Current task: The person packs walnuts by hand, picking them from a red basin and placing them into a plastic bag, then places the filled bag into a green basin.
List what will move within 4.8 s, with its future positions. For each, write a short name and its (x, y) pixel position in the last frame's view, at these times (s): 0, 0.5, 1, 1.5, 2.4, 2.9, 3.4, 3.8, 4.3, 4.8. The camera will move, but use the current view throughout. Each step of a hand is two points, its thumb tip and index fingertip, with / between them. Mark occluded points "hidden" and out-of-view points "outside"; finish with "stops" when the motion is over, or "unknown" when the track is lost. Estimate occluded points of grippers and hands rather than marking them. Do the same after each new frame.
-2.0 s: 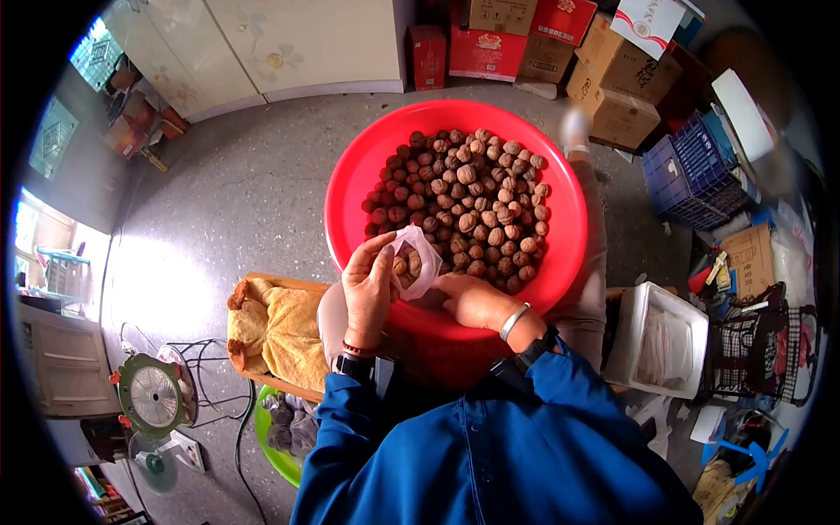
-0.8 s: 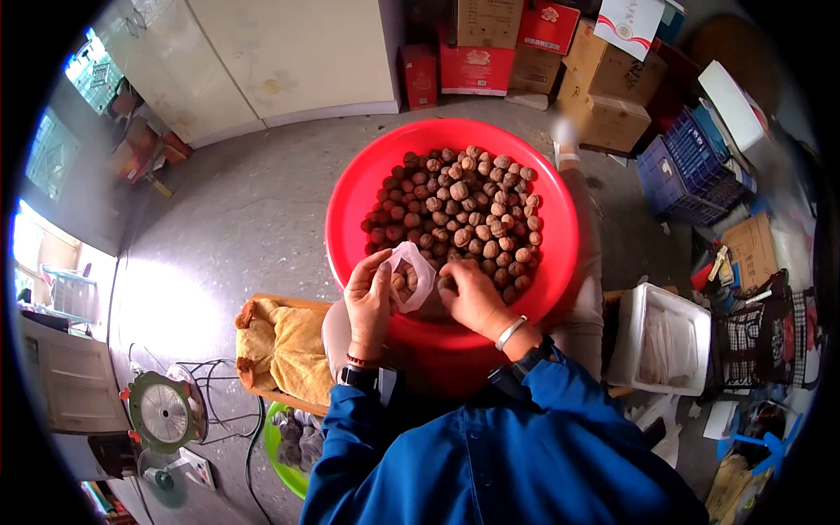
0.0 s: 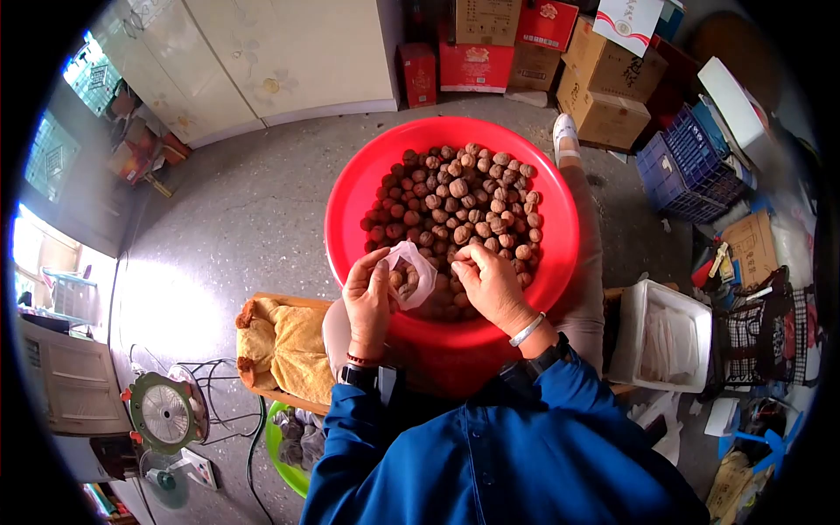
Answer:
light brown walnut: hidden hidden hidden hidden hidden hidden hidden hidden (449, 247) (408, 276)
right hand: (456, 261)/(462, 255) (463, 306)/(454, 296) (461, 309)/(452, 304) (457, 314)/(446, 304) (441, 265)/(440, 244) (468, 291)/(465, 283) (469, 300)/(461, 298) (465, 294)/(458, 288) (450, 257)/(453, 239) (481, 282)/(488, 275)

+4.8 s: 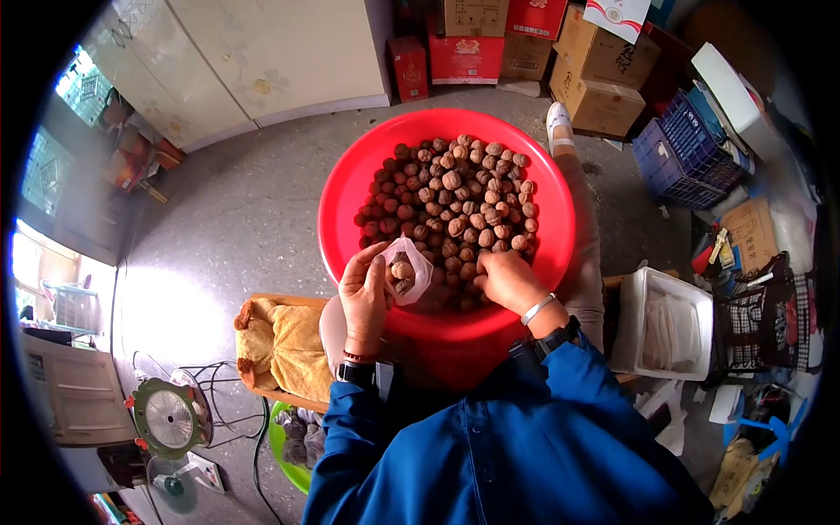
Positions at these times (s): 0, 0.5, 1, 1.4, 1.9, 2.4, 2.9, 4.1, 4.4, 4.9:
brown walnut: hidden hidden (470, 272) (471, 263) (413, 261) (402, 273) (402, 269) hidden hidden hidden
right hand: (477, 274)/(483, 266) (489, 284)/(487, 283) (471, 273)/(467, 259) (468, 267)/(471, 253) (438, 254)/(443, 233) (469, 273)/(467, 258) (475, 272)/(474, 259) (464, 253)/(463, 244) (485, 256)/(482, 247) (484, 272)/(471, 262)

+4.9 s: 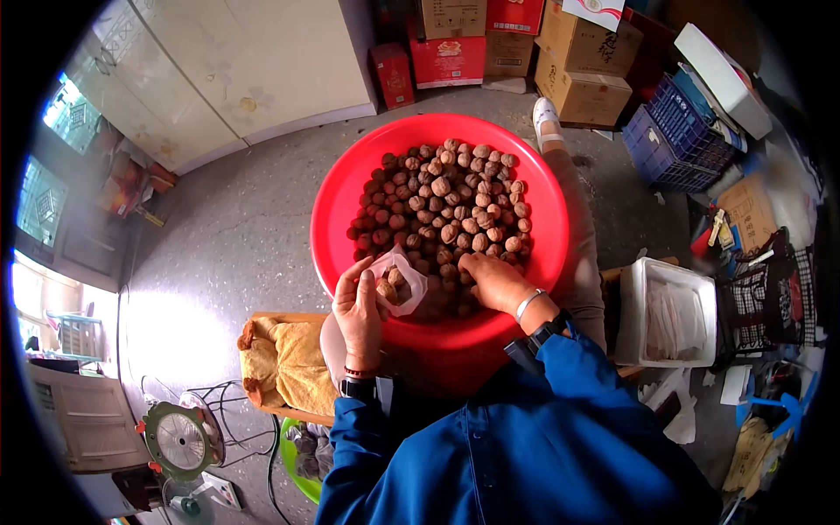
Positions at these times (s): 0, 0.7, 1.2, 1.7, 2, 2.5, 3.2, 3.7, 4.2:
brown walnut: hidden hidden (464, 278) (392, 281) (390, 282) (389, 281) hidden hidden hidden
brown walnut: hidden hidden hidden hidden hidden hidden (435, 251) (399, 295) hidden
right hand: (479, 277)/(466, 267) (477, 275)/(469, 269) (467, 274)/(463, 269) (417, 280)/(421, 262) (464, 271)/(467, 265) (474, 287)/(468, 283) (440, 260)/(442, 237) (419, 291)/(429, 276) (435, 261)/(448, 271)

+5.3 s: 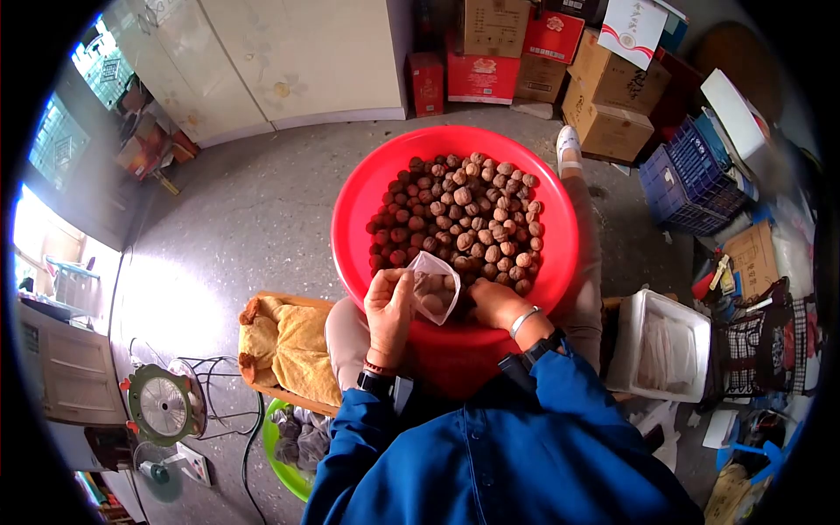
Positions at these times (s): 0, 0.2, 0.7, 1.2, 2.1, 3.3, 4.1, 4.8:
small translucent plastic bag: (433, 289) (433, 289) (432, 289) (429, 291) (428, 288) (267, 488) (323, 498) (332, 493)
left hand: (406, 272)/(410, 273) (406, 271)/(410, 272) (408, 273)/(410, 273) (409, 273)/(411, 272) (421, 286)/(421, 287) (247, 490)/(250, 489) (290, 496)/(294, 498) (309, 497)/(315, 503)
right hand: (472, 306)/(474, 297) (475, 306)/(471, 296) (467, 284)/(467, 273) (450, 272)/(458, 261) (440, 315)/(435, 306) (448, 308)/(447, 299) stops

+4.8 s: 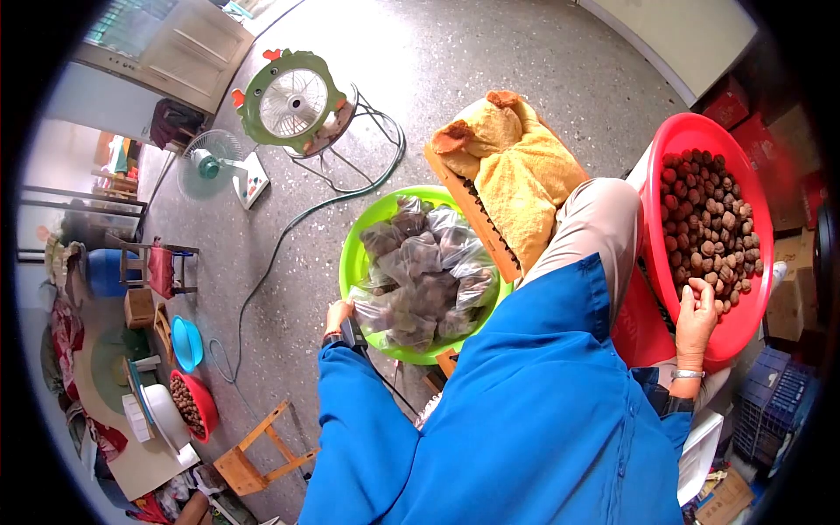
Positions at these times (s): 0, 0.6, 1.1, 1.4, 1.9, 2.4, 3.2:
small translucent plastic bag: (375, 310) (387, 306) (356, 303) (366, 301) (384, 299) (379, 299) (386, 282)
left hand: (352, 295)/(349, 304) (355, 296)/(350, 301) (337, 297)/(336, 295) (357, 293)/(355, 290) (404, 293)/(400, 290) (406, 299)/(386, 279) (396, 290)/(388, 278)

